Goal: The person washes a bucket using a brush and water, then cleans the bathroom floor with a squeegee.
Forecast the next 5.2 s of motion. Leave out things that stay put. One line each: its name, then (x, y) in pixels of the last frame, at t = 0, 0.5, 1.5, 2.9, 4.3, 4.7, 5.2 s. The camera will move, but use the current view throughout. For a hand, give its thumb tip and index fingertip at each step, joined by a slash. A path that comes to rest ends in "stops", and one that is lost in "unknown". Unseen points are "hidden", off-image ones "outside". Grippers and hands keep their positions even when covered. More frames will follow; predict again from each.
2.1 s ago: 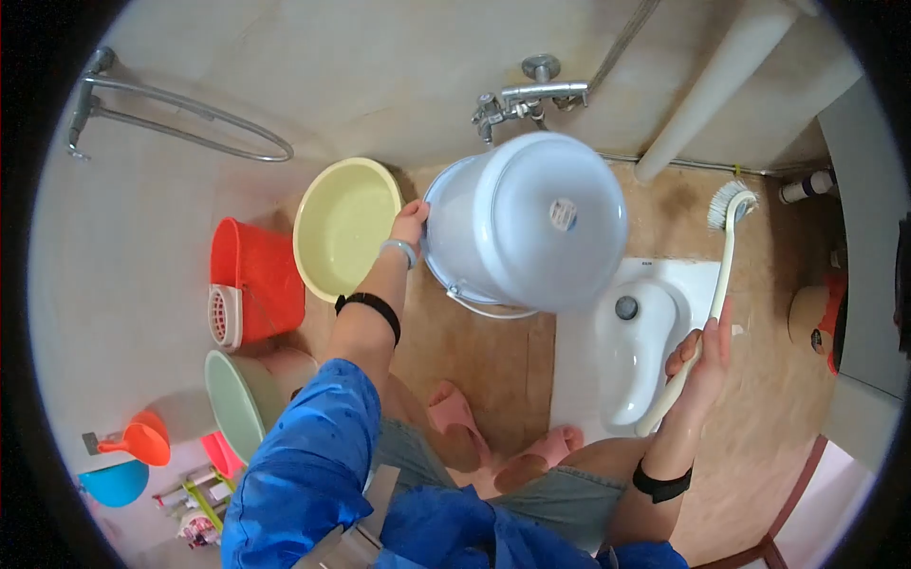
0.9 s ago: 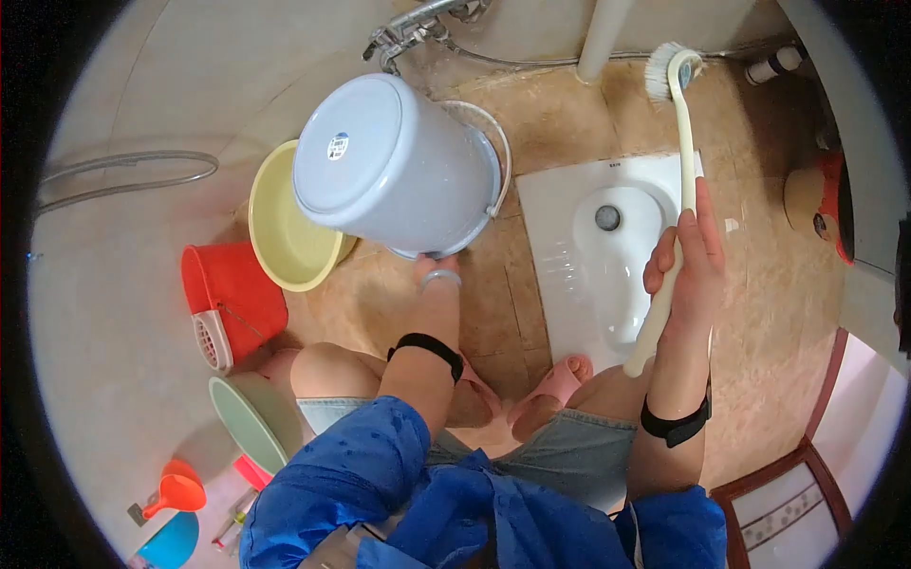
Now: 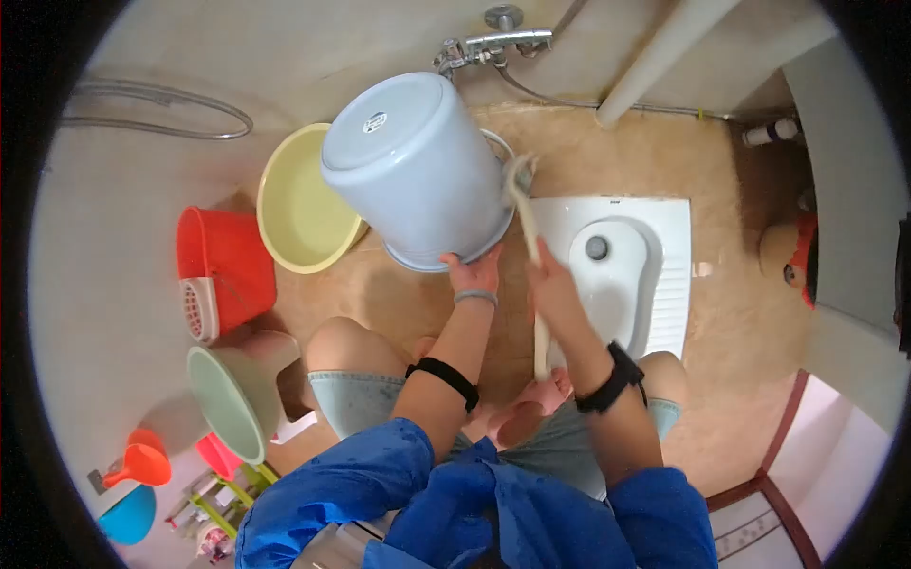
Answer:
light blue plastic bucket: (417, 171) (426, 161) (418, 167) (418, 171) (402, 161) (405, 167) (444, 178)
long-handled cream scrub brush: (534, 256) (524, 210) (522, 209) (529, 188) (527, 173) (558, 191) (564, 296)
left hand: (437, 246)/(459, 228) (458, 226)/(466, 211) (465, 214)/(473, 199) (485, 210)/(497, 199) (463, 196)/(416, 134) (472, 208)/(442, 140) (500, 220)/(505, 159)
right hand: (529, 267)/(540, 239) (521, 218)/(525, 193) (532, 243)/(528, 210) (545, 209)/(536, 181) (552, 204)/(534, 182) (581, 235)/(572, 199) (567, 316)/(566, 286)

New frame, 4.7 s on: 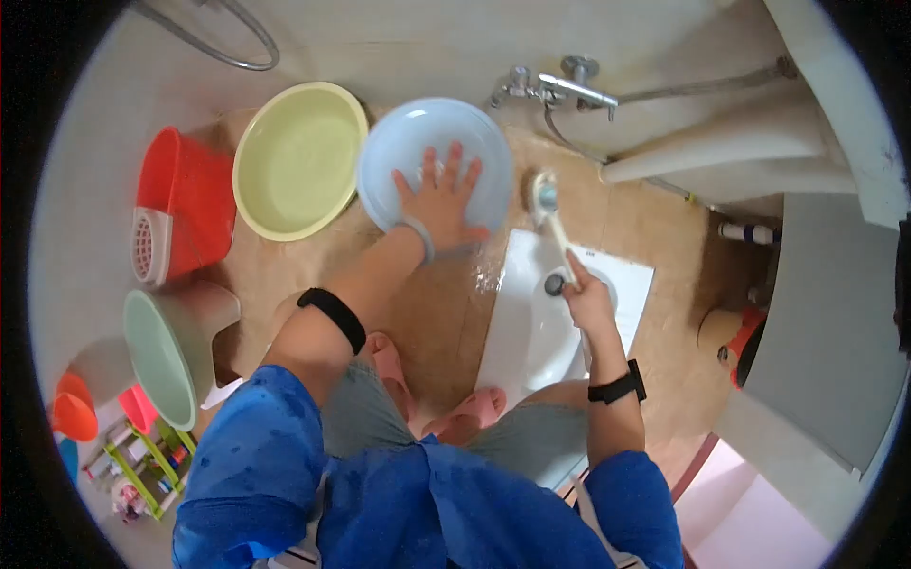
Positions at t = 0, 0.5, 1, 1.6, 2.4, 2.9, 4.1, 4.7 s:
light blue plastic bucket: (434, 175) (489, 196) (483, 190) (512, 194) (569, 216) (548, 197) (417, 195) (436, 205)
long-handled cream scrub brush: (561, 242) (538, 336) (403, 209) (496, 339) (583, 358) (652, 384) (682, 377) (694, 477)
left hand: (486, 238)/(480, 163) (511, 259)/(535, 206) (500, 245)/(510, 201) (404, 148)/(396, 144) (479, 190)/(473, 185) (484, 141)/(469, 132) (433, 258)/(465, 231) (372, 322)/(398, 266)
right hand: (569, 287)/(570, 252) (538, 354)/(542, 327) (396, 234)/(408, 217) (495, 358)/(507, 336) (575, 372)/(591, 352) (639, 396)/(656, 381) (664, 397)/(681, 380) (686, 505)/(696, 479)

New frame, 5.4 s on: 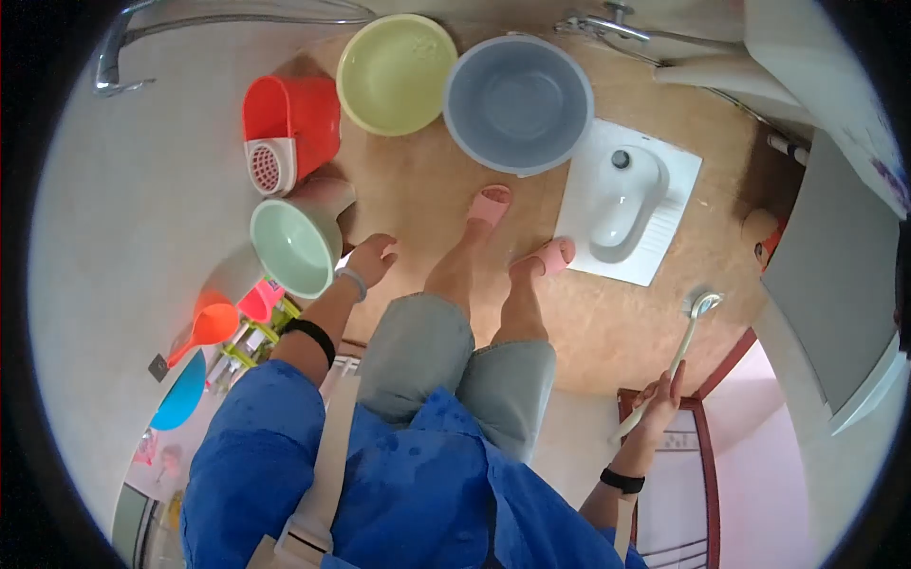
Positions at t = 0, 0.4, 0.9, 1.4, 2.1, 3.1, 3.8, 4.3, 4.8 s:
light blue plastic bucket: (518, 105) (518, 105) (518, 105) (518, 105) (521, 105) (667, 170) (699, 142) stops
long-handled cream scrub brush: (680, 356) (623, 311) (383, 244) (398, 320) (434, 244) (388, 275) (359, 310) (392, 281) (422, 264)
left hand: (393, 253)/(395, 237) (379, 271)/(377, 261) (393, 239)/(391, 239) (407, 317)/(406, 319) (435, 251)/(428, 248) (392, 280)/(387, 275) (359, 317)/(352, 311) (395, 291)/(384, 281) (426, 270)/(418, 264)
right hand: (671, 368)/(684, 357) (611, 326)/(624, 307) (516, 248)/(514, 234) (481, 217)/(476, 209) (555, 143)/(576, 131) (700, 212)/(696, 206) (700, 264)/(695, 252) (778, 248)/(768, 248) (703, 142)/(697, 149)

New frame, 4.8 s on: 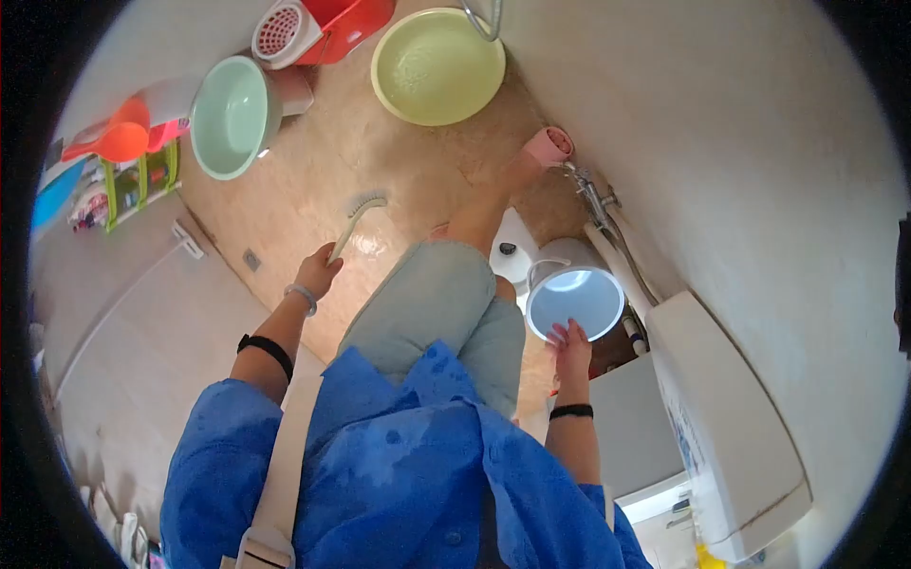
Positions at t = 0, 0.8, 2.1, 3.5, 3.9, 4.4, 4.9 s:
long-handled cream scrub brush: (339, 248) (332, 260) (342, 257) (328, 225) (327, 238) (397, 206) (507, 182)
left hand: (341, 257)/(335, 243) (335, 263)/(331, 260) (343, 268)/(341, 262) (327, 233)/(322, 222) (327, 239)/(323, 230) (406, 199)/(410, 178) (517, 179)/(529, 164)
right hand: (575, 319)/(568, 315) (466, 220)/(462, 225) (534, 156)/(532, 151) (567, 221)/(565, 215) (569, 214)/(566, 210) (534, 242)/(532, 237) (552, 267)/(549, 261)

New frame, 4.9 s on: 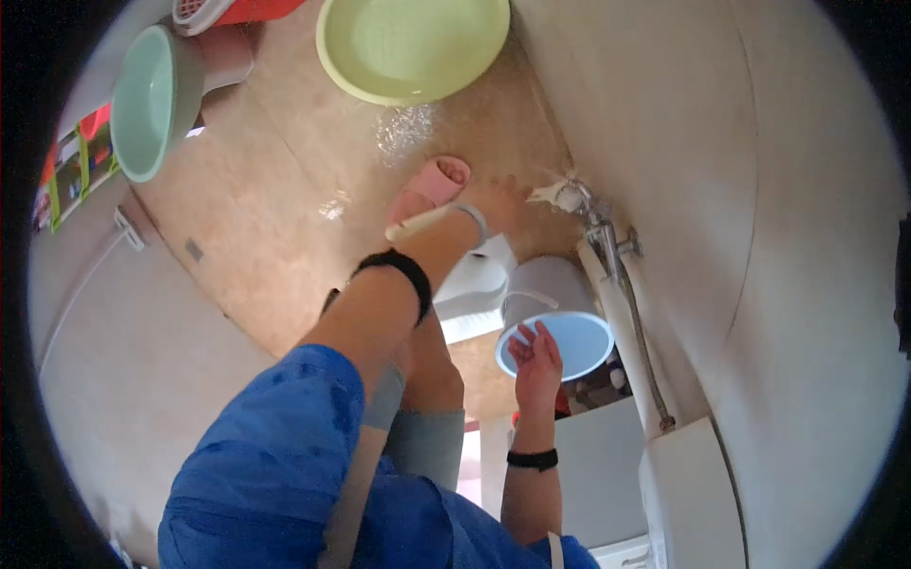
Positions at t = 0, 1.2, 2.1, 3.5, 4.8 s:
light blue plastic bucket: (554, 321) (554, 321) (480, 205) (467, 168) (467, 168)
long-handled cream scrub brush: (491, 203) (430, 250) (252, 220) (598, 346) (593, 355)
left hand: (507, 202)/(526, 180) (463, 223)/(466, 211) (308, 299)/(311, 292) (379, 454)/(376, 438) (340, 436)/(336, 423)
right hand: (541, 332)/(536, 320) (588, 198)/(614, 190) (437, 263)/(461, 250) (651, 446)/(645, 440) (637, 431)/(632, 427)

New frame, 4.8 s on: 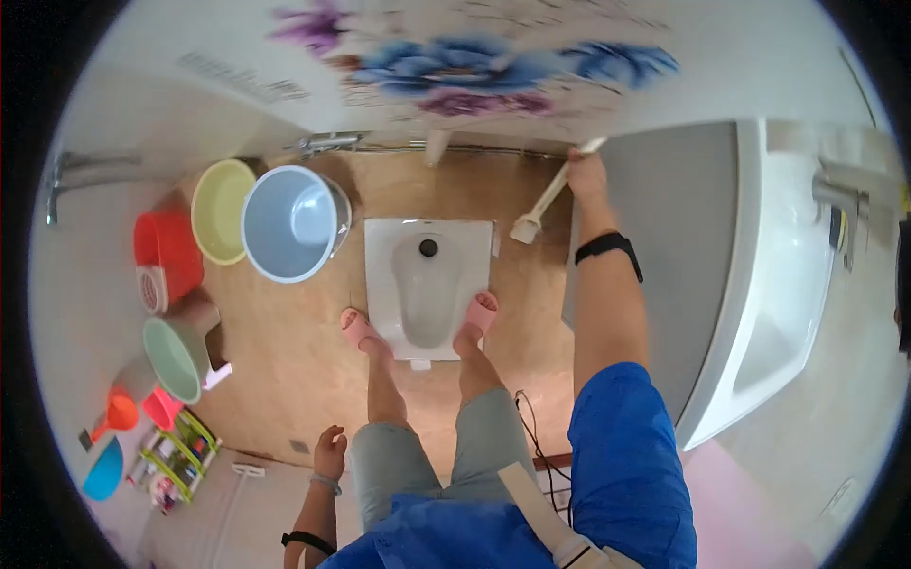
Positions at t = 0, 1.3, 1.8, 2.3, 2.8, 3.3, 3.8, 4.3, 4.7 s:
long-handled cream scrub brush: (555, 188) (447, 254) stops
white long-handled floor squeegee: (228, 512) (228, 512) (228, 512) (228, 512) (228, 512) (212, 533) (206, 540) (218, 527) (256, 500)
left hand: (344, 433)/(343, 427) (361, 443)/(360, 437) (312, 482)/(312, 477) (276, 526)/(280, 523) (280, 505)/(289, 499) (243, 528)/(251, 526) (202, 559)/(216, 568) (225, 536)/(228, 536) (261, 529)/(264, 527)
right hand: (572, 146)/(580, 155) (575, 133)/(579, 134) (411, 341)/(416, 331) (164, 364)/(167, 351) (189, 554)/(184, 551) outside outside outside outside

